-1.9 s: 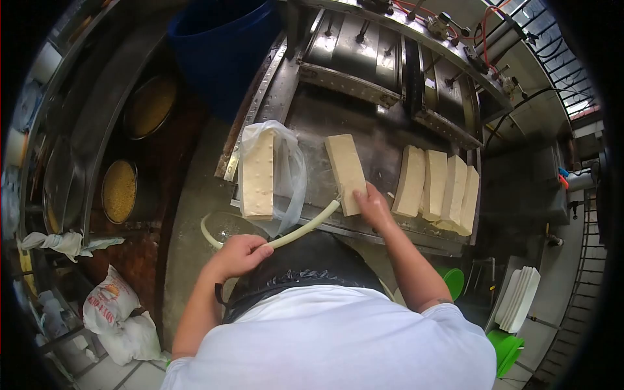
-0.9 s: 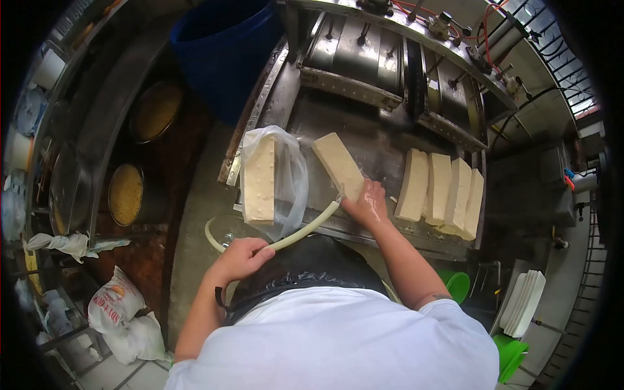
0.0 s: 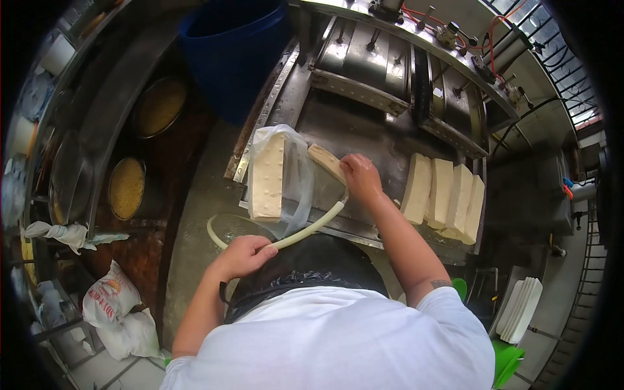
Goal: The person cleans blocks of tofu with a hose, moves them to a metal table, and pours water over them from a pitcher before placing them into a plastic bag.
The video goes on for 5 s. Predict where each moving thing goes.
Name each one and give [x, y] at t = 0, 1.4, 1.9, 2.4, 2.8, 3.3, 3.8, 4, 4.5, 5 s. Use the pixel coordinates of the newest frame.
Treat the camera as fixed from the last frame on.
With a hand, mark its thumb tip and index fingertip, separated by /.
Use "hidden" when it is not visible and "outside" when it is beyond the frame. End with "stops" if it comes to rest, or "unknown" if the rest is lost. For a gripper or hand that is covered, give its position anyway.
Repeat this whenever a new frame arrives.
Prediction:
pale yellow water hose: [295, 237] [287, 225] [306, 236] [304, 233] [309, 233] [296, 231] [293, 230] [292, 232] [305, 225] [295, 227]
long tofu block: [331, 166] [340, 172] [344, 174] [343, 173] [343, 174] [350, 180] [347, 170] [345, 171] [353, 165] [348, 177]
left hand: [276, 248]/[270, 250] [270, 236]/[264, 240] [285, 245]/[278, 247] [283, 244]/[277, 245] [289, 243]/[281, 246] [276, 242]/[269, 247] [274, 241]/[268, 245] [273, 243]/[268, 247] [284, 235]/[277, 239] [276, 238]/[268, 243]
right hand: [343, 162]/[345, 160] [368, 181]/[371, 179] [379, 187]/[380, 186] [371, 176]/[373, 176] [322, 167]/[327, 150] [349, 205]/[363, 182] [342, 196]/[352, 166] [343, 190]/[356, 163] [341, 169]/[358, 148] [344, 195]/[347, 182]

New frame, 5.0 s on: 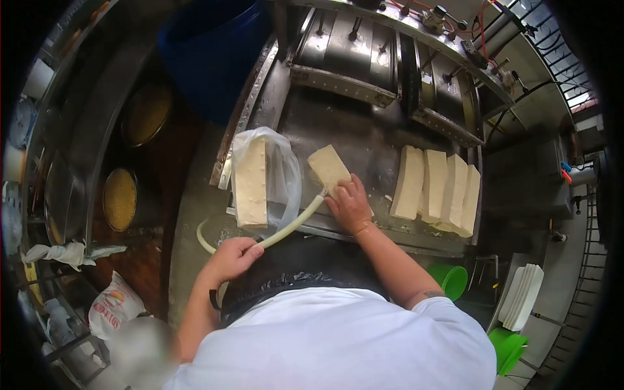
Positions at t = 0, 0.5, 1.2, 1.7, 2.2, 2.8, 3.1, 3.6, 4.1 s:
pale yellow water hose: [281, 234] [289, 248] [284, 248] [279, 243] [278, 245] [276, 247] [277, 244] [285, 247] [287, 240]
left hand: [262, 247]/[255, 252] [266, 258]/[259, 261] [262, 261]/[257, 262] [258, 256]/[254, 258] [257, 258]/[252, 258] [255, 260]/[250, 261] [257, 256]/[250, 260] [263, 257]/[256, 260] [264, 250]/[258, 253]
right hand: [331, 195]/[334, 182] [335, 193]/[334, 182] [336, 196]/[338, 192] [330, 172]/[330, 165] [329, 175]/[329, 169] [344, 220]/[348, 214] [341, 194]/[352, 174] [344, 215]/[362, 188] [350, 195]/[354, 180]

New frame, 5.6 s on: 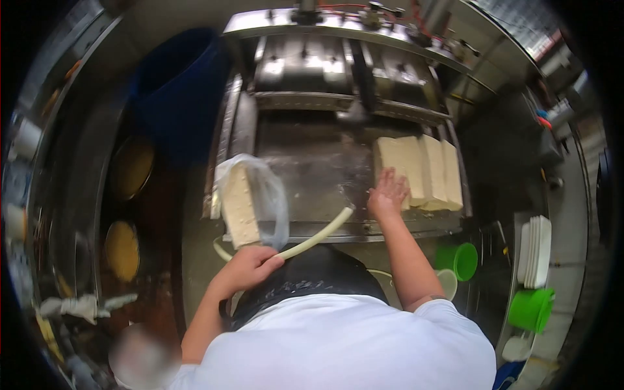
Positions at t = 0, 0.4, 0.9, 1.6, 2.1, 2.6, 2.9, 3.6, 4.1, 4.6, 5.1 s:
pale yellow water hose: [303, 246] [223, 263] [232, 265] [243, 247] [278, 247] [272, 237] [280, 242] [262, 241] [286, 244] [285, 244] [282, 251]
long tofu block: [239, 205] [239, 205] [249, 200] [300, 193] [321, 190] [304, 167] [311, 176] [311, 179] [321, 201] [317, 178] [313, 183]
left hand: [279, 257]/[275, 259] [216, 282]/[217, 286] [223, 280]/[223, 286] [232, 263]/[231, 268] [261, 260]/[258, 264] [258, 251]/[254, 259] [263, 255]/[258, 261] [250, 256]/[248, 261] [269, 256]/[264, 261] [267, 259]/[262, 264] [264, 266]/[260, 271]
right hand: [372, 187]/[384, 167] [241, 218]/[257, 192] [245, 218]/[255, 186] [294, 197]/[307, 179] [319, 190]/[328, 172] [300, 184]/[309, 157] [319, 207]/[334, 179] [304, 143]/[307, 144] [338, 209]/[343, 204] [321, 192]/[330, 172] [291, 181]/[293, 155]

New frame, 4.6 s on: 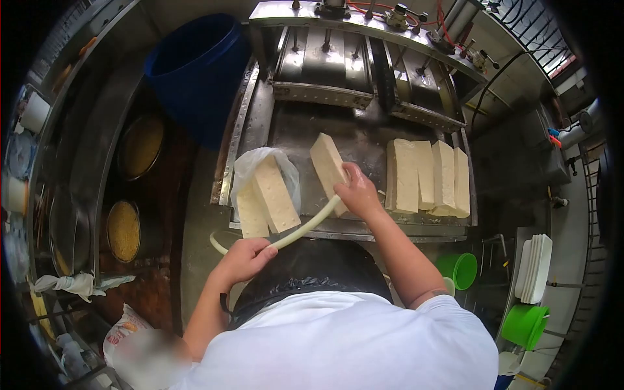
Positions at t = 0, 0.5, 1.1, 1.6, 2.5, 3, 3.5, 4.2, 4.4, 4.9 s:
pale yellow water hose: [294, 236] [291, 243] [288, 246] [293, 243] [292, 240] [294, 234] [289, 246] [272, 247] stops
long tofu block: [331, 173] [326, 178] [331, 186] [335, 193] [344, 199] [340, 193] [330, 183] [307, 175] [310, 187] [307, 190]
left hand: [275, 251]/[269, 255] [271, 257]/[266, 261] [270, 258]/[264, 263] [276, 256]/[268, 260] [275, 252]/[270, 258] [277, 248]/[272, 252] [272, 257]/[263, 262] [257, 259]/[251, 263] [253, 258]/[248, 263] [257, 255]/[252, 259]
right hand: [334, 187]/[344, 168] [304, 173]/[308, 148] [327, 205]/[333, 179] [315, 178]/[319, 155] [349, 195]/[351, 187] [305, 175]/[310, 151] [330, 210]/[338, 178] [312, 196]/[319, 174] [334, 186]/[323, 190] [319, 204]/[326, 188]

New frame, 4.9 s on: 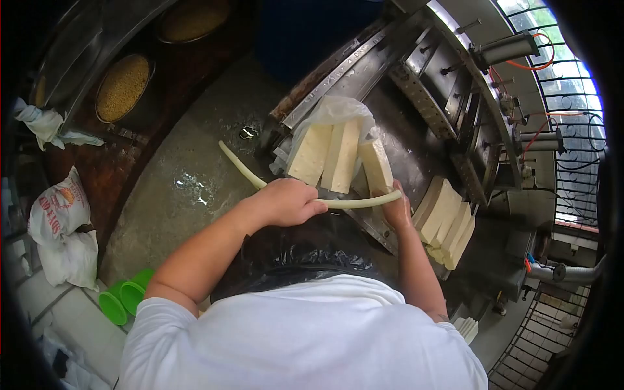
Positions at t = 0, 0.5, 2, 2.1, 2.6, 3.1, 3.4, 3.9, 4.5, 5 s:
pale yellow water hose: [341, 204] [352, 196] [353, 202] [351, 205] [370, 218] [362, 214] [367, 216] [385, 203] [308, 196] [346, 194]
long tofu block: [378, 171] [379, 175] [375, 156] [376, 158] [375, 158] [381, 151] [374, 164] [450, 222] stops
long tofu block: [342, 156] [342, 156] [342, 156] [342, 156] [342, 156] [342, 156] [342, 156] [342, 156] [341, 146] [391, 185]
left hand: [324, 206]/[305, 205] [333, 200]/[314, 200] [339, 208]/[321, 208] [336, 209]/[318, 210] [357, 218]/[337, 216] [348, 217]/[329, 215] [353, 221]/[336, 218] [373, 208]/[352, 207] [290, 207]/[274, 213] [328, 202]/[307, 204]
right hand: [378, 189]/[388, 179] [377, 152]/[389, 135] [388, 169]/[401, 152] [392, 194]/[404, 181] [393, 194]/[385, 201] [392, 174]/[415, 161] [388, 176]/[402, 164] [453, 213]/[461, 208] [328, 158]/[361, 139] [415, 192]/[398, 180]

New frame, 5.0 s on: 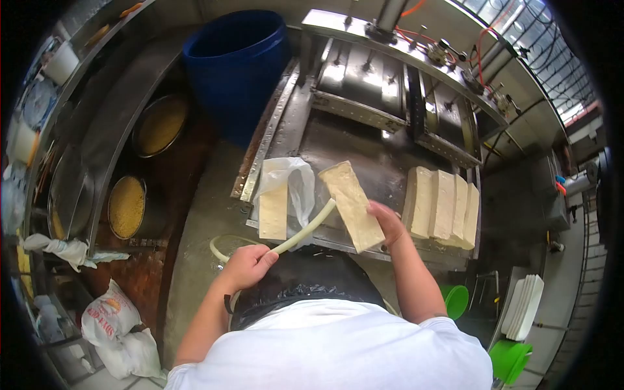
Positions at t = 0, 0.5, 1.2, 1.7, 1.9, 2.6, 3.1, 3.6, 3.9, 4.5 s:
pale yellow water hose: [293, 240] [310, 239] [322, 245] [320, 251] [318, 252] [316, 251] [303, 246] [274, 246] [280, 246] [280, 245]
long tofu block: [352, 207] [358, 206] [334, 202] [329, 203] [330, 205] [329, 204] [325, 201] [324, 199] [324, 202] [326, 203]
left hand: [277, 253]/[267, 260] [292, 249]/[282, 255] [304, 252]/[291, 256] [301, 259]/[288, 262] [300, 259]/[287, 262] [299, 259]/[285, 262] [284, 255]/[276, 260] [259, 260]/[253, 267] [264, 259]/[258, 266] [263, 258]/[257, 263]
right hand: [368, 205]/[353, 200] [335, 168]/[346, 146] [371, 212]/[372, 216] [358, 229]/[355, 239] [361, 224]/[355, 232] [360, 227]/[360, 231] [344, 219]/[348, 219] [304, 207]/[299, 204] [307, 185]/[306, 183] [311, 198]/[313, 195]

